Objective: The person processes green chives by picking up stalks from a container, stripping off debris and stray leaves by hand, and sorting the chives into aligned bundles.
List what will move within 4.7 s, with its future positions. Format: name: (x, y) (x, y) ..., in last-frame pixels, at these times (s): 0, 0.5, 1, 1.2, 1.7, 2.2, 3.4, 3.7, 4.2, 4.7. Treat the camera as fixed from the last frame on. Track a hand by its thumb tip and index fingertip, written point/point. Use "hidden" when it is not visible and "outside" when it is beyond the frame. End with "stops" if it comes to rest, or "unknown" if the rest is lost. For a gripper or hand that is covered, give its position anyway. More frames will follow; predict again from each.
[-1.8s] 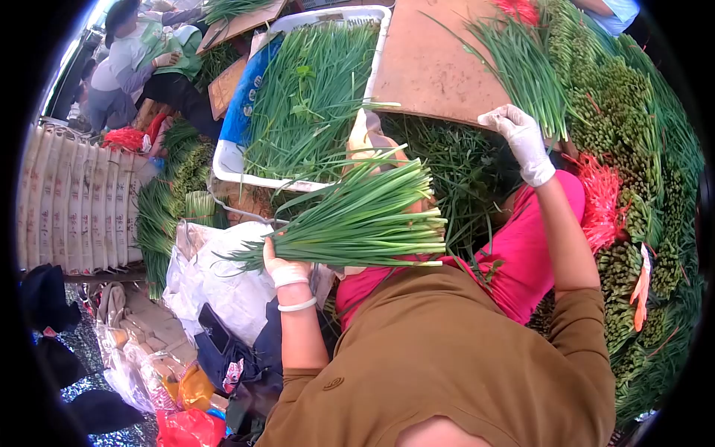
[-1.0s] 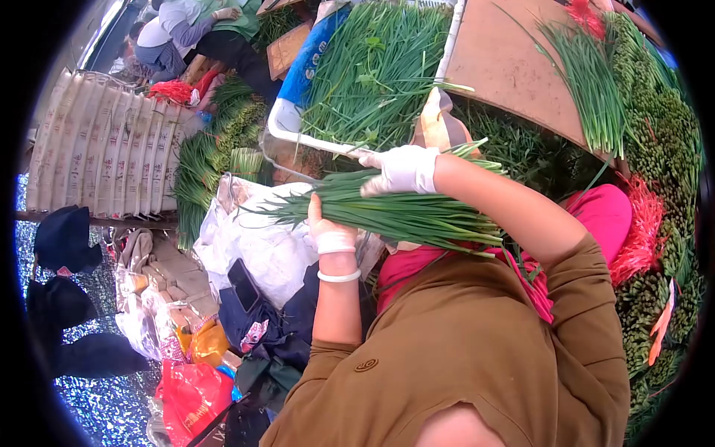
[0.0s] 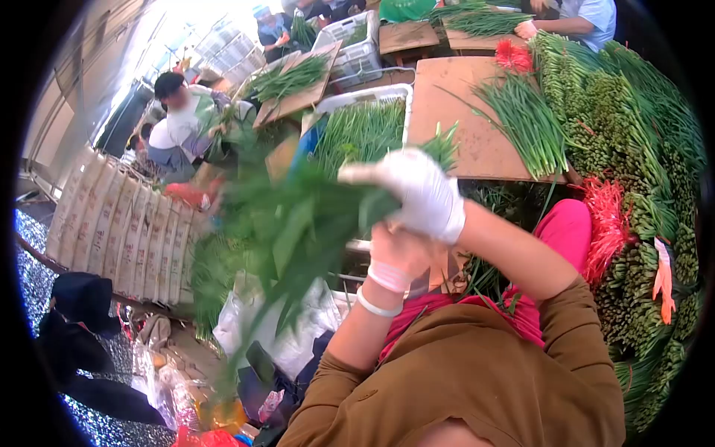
bunch of green chives: (330, 207) (381, 202) (392, 234) (390, 260) (390, 264) (394, 263) (400, 263) (398, 263) (402, 256) (393, 260)
left hand: (377, 207)/(429, 202) (371, 213)/(396, 209) (384, 281)/(403, 258) (387, 299)/(402, 279) (394, 306)/(403, 294) (395, 306)/(405, 296) (403, 306)/(410, 291) (399, 307)/(407, 297) (407, 306)/(407, 279) (380, 293)/(392, 282)
right hand: (384, 208)/(354, 175) (410, 255)/(387, 242) (437, 196)/(438, 187) (490, 180)/(485, 180) (500, 194)/(494, 186) (476, 248)/(480, 243) (516, 159)/(500, 162) (601, 124)/(588, 113) (517, 146)/(508, 133) (461, 181)/(456, 189)

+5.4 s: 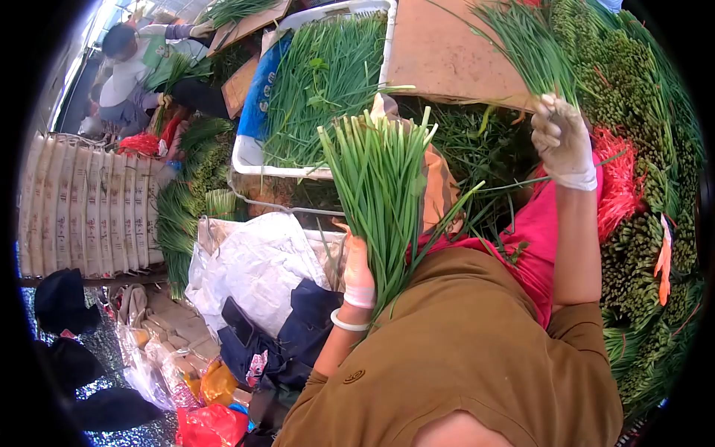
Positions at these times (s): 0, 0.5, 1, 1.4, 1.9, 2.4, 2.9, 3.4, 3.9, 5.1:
bunch of green chives: (383, 201) (397, 200) (385, 204) (400, 198) (394, 204) (385, 204) (406, 199) (383, 223) (383, 222) (371, 205)
left hand: (350, 238)/(376, 228) (366, 238)/(376, 221) (358, 236)/(370, 224) (372, 242)/(378, 221) (357, 238)/(374, 224) (354, 238)/(367, 222) (403, 265)/(382, 218) (365, 267)/(363, 236) (362, 256)/(356, 233) (377, 251)/(375, 226)
right hand: (548, 105)/(535, 100) (477, 97)/(474, 104) (452, 198)/(455, 194) (418, 216)/(437, 205) (502, 145)/(500, 131) (476, 90)/(472, 93) (471, 112)/(465, 114) (475, 119)/(468, 126) (497, 197)/(506, 202) (494, 179)/(490, 165)

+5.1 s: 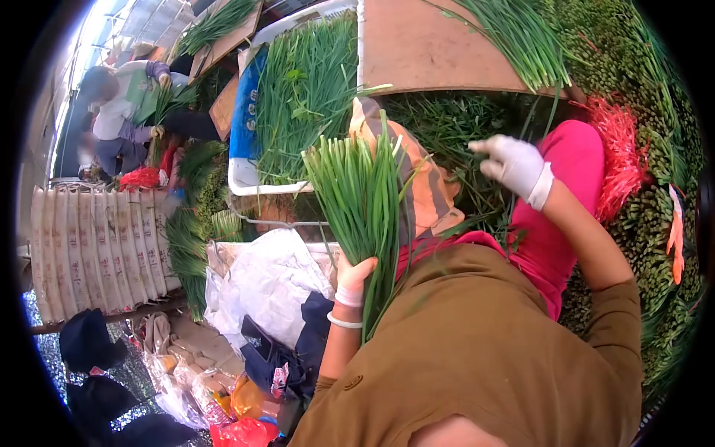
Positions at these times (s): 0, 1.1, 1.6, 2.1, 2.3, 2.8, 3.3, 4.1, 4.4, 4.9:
bunch of green chives: (363, 215) (369, 215) (369, 216) (362, 222) (362, 219) (380, 203) stops
small bunch of green chives: hidden hidden hidden (431, 209) (433, 199) (518, 80) (542, 59) (502, 24) (501, 31) (501, 31)
left hand: (375, 260)/(370, 235) (373, 257)/(358, 230) (373, 262)/(364, 232) (362, 250)/(360, 228) (378, 251)/(363, 223) (388, 255)/(356, 220) (384, 261)/(358, 226) (386, 266)/(357, 231) (388, 262)/(360, 227) (385, 259)/(359, 226)
right hand: (485, 171)/(479, 157) (419, 124)/(409, 127) (404, 147)/(401, 150) (428, 145)/(419, 147) (426, 137)/(423, 140) outside outside (527, 88)/(502, 65) (530, 44)/(516, 37) (467, 20)/(469, 19)

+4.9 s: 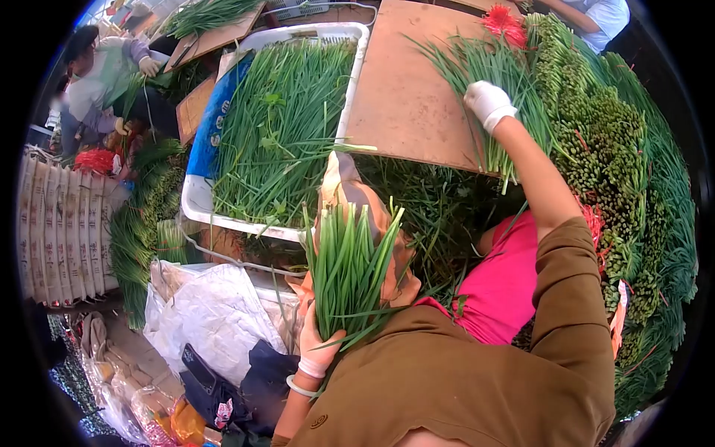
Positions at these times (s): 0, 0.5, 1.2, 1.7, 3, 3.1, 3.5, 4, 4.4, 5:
bunch of green chives: (346, 277) (347, 279) (340, 282) (337, 284) (364, 299) (359, 297) (358, 300) (354, 308) (351, 318) (341, 335)
left hand: (343, 331)/(321, 296) (344, 332)/(320, 296) (333, 330)/(320, 299) (333, 329)/(322, 298) (364, 266)/(345, 221) (357, 256)/(347, 215) (368, 254)/(358, 230) (352, 258)/(351, 241) (359, 276)/(355, 243) (314, 274)/(313, 247)
right hand: (472, 94)/(473, 93) (474, 178)/(465, 173) (402, 207)/(397, 194) (446, 214)/(444, 199) (390, 234)/(383, 226) (393, 235)/(387, 229) (384, 234)/(380, 224) (374, 244)/(369, 236) (364, 256)/(363, 244) (396, 246)/(390, 241)

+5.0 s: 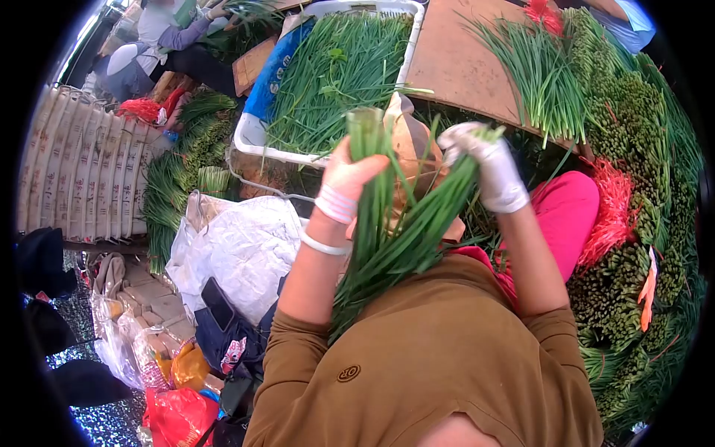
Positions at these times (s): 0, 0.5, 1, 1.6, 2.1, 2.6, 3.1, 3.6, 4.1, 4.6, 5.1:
bunch of green chives: (397, 229) (409, 198) (415, 199) (428, 206) (424, 206) (427, 212) (514, 99) (493, 70) (513, 69) (527, 69) (532, 77)
left hand: (381, 158)/(382, 139) (412, 145)/(413, 121) (429, 139)/(427, 119) (380, 121)/(386, 118) (411, 132)/(418, 123) (404, 138)/(412, 135) (403, 182)/(409, 185) (456, 21)/outside unknown
right hand: (460, 134)/(454, 134) (440, 109)/(435, 94) (439, 123)/(437, 110) (469, 118)/(468, 116) (446, 121)/(446, 118) (444, 125)/(438, 113) outside unknown

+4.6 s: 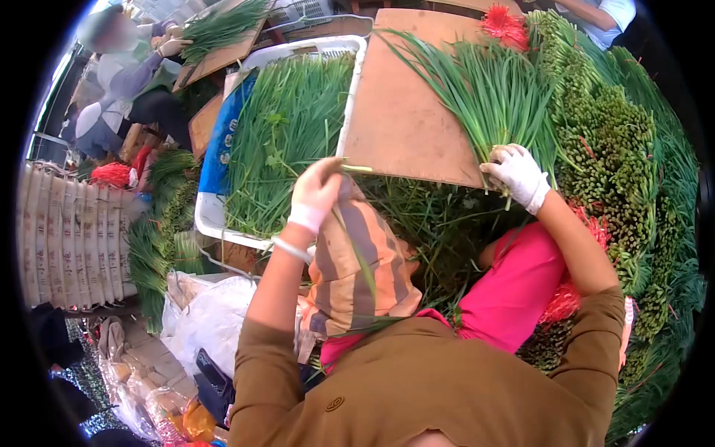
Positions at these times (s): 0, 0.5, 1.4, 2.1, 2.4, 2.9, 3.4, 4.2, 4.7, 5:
few loose chive stalks: hidden hidden hidden hidden hidden hidden hidden hidden (282, 169) (209, 207)
left hand: (338, 181)/(341, 162) (330, 169)/(334, 159) (490, 178)/(500, 163) (506, 170)/(526, 158) (492, 163)/(513, 144) (299, 226)/(300, 200) (390, 268)/(383, 235) (297, 208)/(282, 184) (267, 199)/(263, 197) (203, 222)/(208, 214)
right hand: (496, 179)/(486, 167) (491, 225)/(482, 219) (535, 136)/(539, 149) (567, 134)/(566, 138) (541, 199)/(536, 201) (450, 250)/(448, 244) (421, 268)/(415, 263) (535, 192)/(512, 143) (510, 245)/(501, 226) (474, 214)/(462, 202)

